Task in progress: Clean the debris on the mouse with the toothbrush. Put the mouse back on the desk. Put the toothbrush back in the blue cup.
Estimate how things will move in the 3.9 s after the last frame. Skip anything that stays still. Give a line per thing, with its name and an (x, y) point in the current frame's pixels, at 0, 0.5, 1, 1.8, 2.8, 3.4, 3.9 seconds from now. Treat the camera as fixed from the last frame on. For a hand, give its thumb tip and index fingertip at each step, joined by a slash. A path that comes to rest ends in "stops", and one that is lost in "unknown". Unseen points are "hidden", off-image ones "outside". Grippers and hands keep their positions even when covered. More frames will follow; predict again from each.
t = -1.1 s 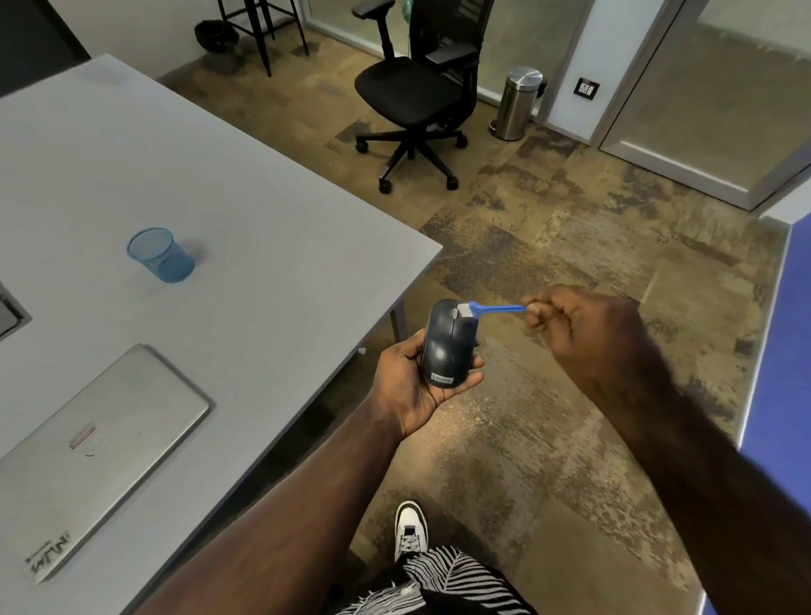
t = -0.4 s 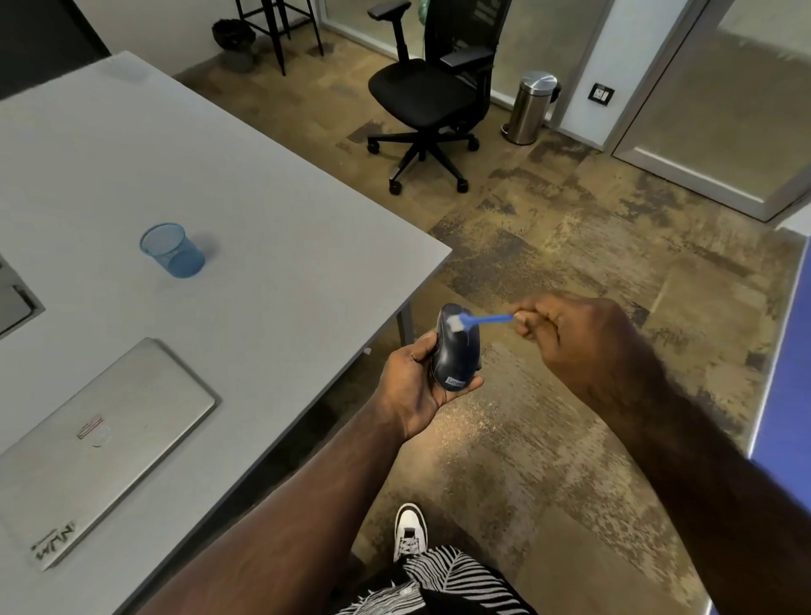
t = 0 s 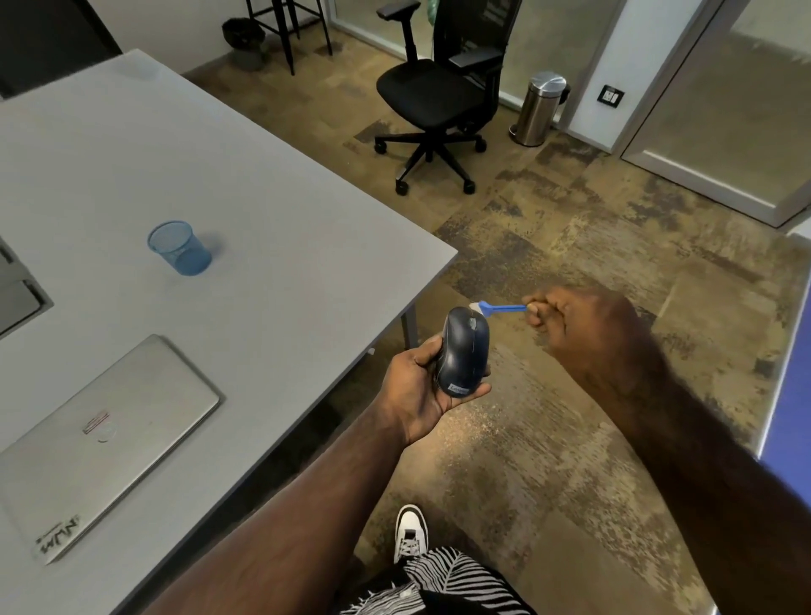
black computer mouse: (463, 351) (393, 338) (278, 314) (251, 320) (257, 326) stops
blue toothbrush: (503, 308) (462, 274) (278, 275) (250, 296) (250, 282) (170, 226) (162, 240)
left hand: (440, 342)/(468, 341) (377, 325)/(405, 323) (255, 313)/(272, 313) (236, 318)/(240, 323) (206, 330)/(209, 325) (109, 389)/(94, 384) (104, 383)/(92, 375)
right hand: (536, 298)/(527, 298) (503, 283)/(488, 260) (301, 286)/(289, 291) (268, 299)/(266, 305) (266, 282)/(267, 284) (178, 211)/(182, 209) (162, 232)/(166, 226)

